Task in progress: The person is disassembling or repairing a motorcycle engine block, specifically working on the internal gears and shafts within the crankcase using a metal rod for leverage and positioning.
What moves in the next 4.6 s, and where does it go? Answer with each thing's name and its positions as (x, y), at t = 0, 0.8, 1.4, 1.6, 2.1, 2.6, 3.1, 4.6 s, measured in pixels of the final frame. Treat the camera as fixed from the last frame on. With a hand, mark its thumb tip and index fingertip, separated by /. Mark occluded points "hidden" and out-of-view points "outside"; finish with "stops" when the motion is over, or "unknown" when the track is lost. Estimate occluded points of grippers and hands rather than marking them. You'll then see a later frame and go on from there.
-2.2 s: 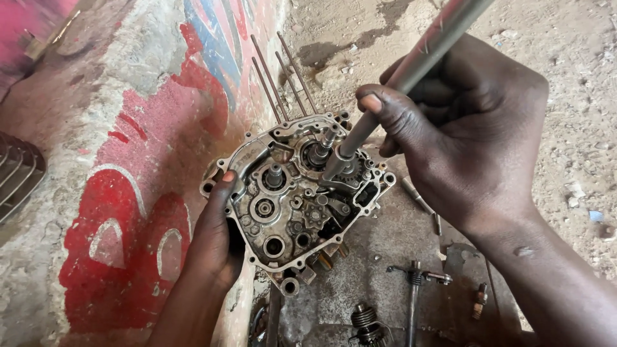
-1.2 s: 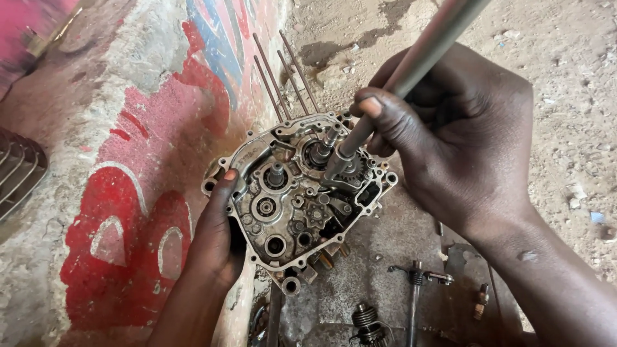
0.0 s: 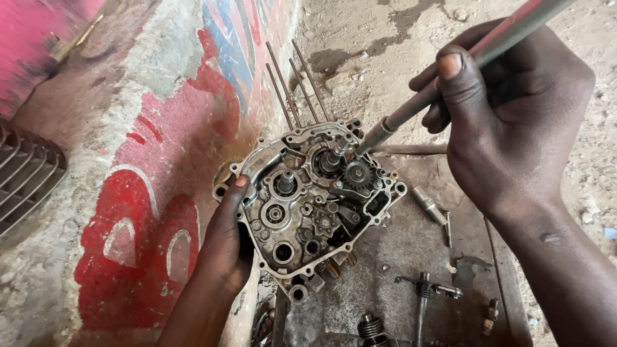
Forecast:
L-shaped metal socket wrench: (458, 66) (457, 61) (448, 66) (451, 65) (459, 64) (456, 59) (454, 59) (444, 61)
right hand: (441, 45)/(435, 66) (433, 51)/(430, 67) (437, 55)/(422, 55) (441, 46)/(433, 52) (434, 55)/(449, 13) (453, 36)/(444, 27) (421, 86)/(422, 63) (413, 84)/(404, 29)

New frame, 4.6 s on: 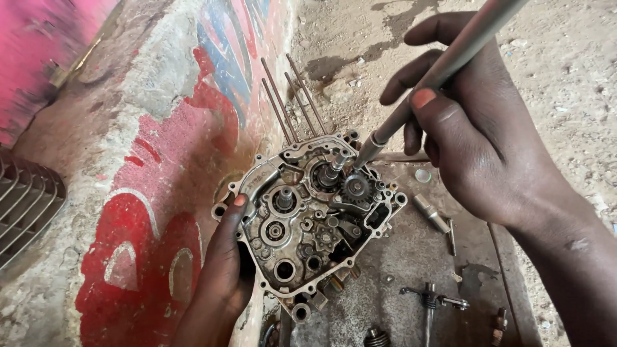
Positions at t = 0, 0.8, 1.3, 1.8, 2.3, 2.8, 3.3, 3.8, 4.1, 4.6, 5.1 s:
L-shaped metal socket wrench: (436, 77) (433, 78) (443, 68) (429, 69) (439, 85) (436, 87) (429, 86) (423, 81) (414, 79) (424, 79) (419, 82)
right hand: (405, 101)/(394, 46) (417, 66)/(397, 60) (407, 68)/(400, 66) (406, 65)/(416, 59) (407, 79)/(434, 70) (403, 77)/(431, 70) (393, 84)/(416, 82) (410, 80)/(428, 80) (411, 78)/(424, 83) (395, 83)/(415, 90) (398, 77)/(431, 90)

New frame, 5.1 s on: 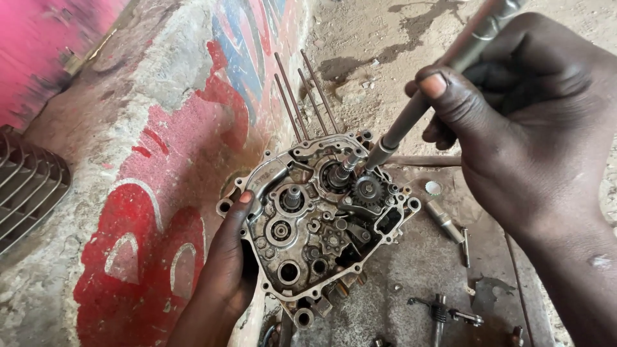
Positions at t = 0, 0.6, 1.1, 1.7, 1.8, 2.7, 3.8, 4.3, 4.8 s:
L-shaped metal socket wrench: (443, 77) (430, 77) (454, 83) (479, 90) (476, 88) (449, 87) (428, 88) (425, 89) (435, 91)
right hand: (420, 71)/(456, 87) (414, 77)/(453, 70) (462, 50)/(468, 37) (457, 52)/(498, 50) (475, 50)/(492, 36) (417, 70)/(460, 71) (458, 60)/(425, 56) (432, 62)/(437, 66) (445, 66)/(434, 62)

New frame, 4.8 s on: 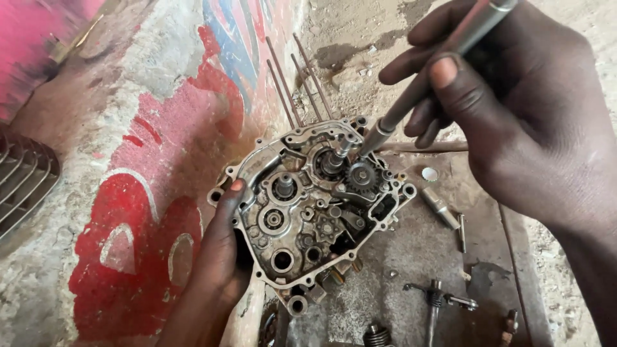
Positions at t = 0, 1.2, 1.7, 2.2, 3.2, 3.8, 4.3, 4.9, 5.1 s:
L-shaped metal socket wrench: (434, 69) (428, 83) (440, 91) (438, 93) (438, 67) (439, 64) (469, 65) (542, 150) (533, 167)
left hand: (245, 180)/(264, 177) (245, 182)/(261, 185) (239, 182)/(252, 187) (240, 181)/(259, 180) (243, 181)/(259, 189) (244, 179)/(262, 177) (244, 176)/(262, 174) (244, 182)/(260, 180) (242, 181)/(259, 181)
right hand: (444, 41)/(433, 39) (389, 66)/(419, 82) (449, 71)/(444, 66) (423, 61)/(430, 66) (454, 55)/(433, 47) (434, 60)/(435, 61) (504, 23)/(477, 70) (578, 94)/(568, 82) (516, 146)/(524, 167)

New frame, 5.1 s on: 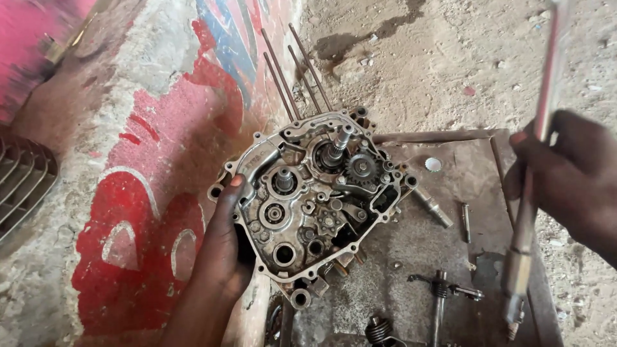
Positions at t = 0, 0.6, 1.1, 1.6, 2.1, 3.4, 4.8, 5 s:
engine crankcase with long studs: (309, 201) (312, 200) (315, 202) (320, 200) (354, 213) (384, 192) (405, 193) (397, 190)
L-shaped metal socket wrench: (535, 154) (502, 215) (495, 221) (492, 255) stops
left hand: (240, 177)/(258, 176) (239, 177)/(256, 175) (244, 181)/(263, 172) (251, 186)/(253, 169) (292, 212)/(271, 170) (299, 169)/(314, 147) (276, 162)/(279, 179) (268, 176)/(272, 188)
right hand: (518, 134)/(526, 155) (491, 207)/(512, 238) (491, 171)/(510, 197) (422, 131)/(413, 130) (421, 111)/(405, 103) (532, 123)/(506, 63) (579, 103)/(552, 62) (551, 89)/(548, 49)

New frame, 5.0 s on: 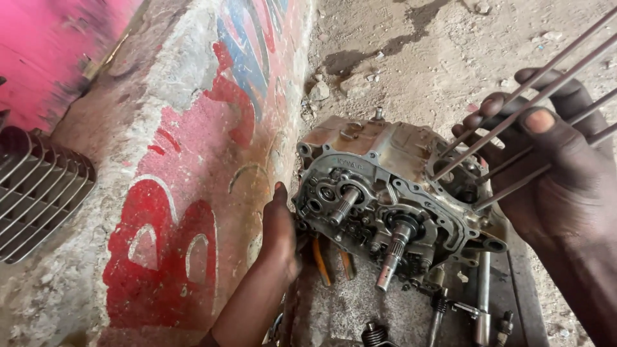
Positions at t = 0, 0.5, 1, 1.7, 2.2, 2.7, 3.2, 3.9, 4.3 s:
engine crankcase with long studs: (395, 202) (382, 203) (397, 195) (396, 199) (397, 194) (382, 202) (390, 198) (361, 203) (323, 202)
left hand: (277, 186)/(280, 197) (279, 189)/(289, 193) (288, 188)/(291, 199) (308, 181)/(315, 188) (316, 171)/(323, 194) (282, 173)/(289, 177) (329, 170)/(334, 164) (298, 184)/(293, 175) (296, 190)/(342, 183)
right hand: (526, 118)/(525, 83) (508, 145)/(514, 102) (586, 125)/(552, 108) (569, 168)/(555, 131) (539, 175)/(547, 120) (486, 192)/(493, 127) (504, 209)/(521, 144) (379, 240)/(412, 194) (256, 261)/(332, 203)

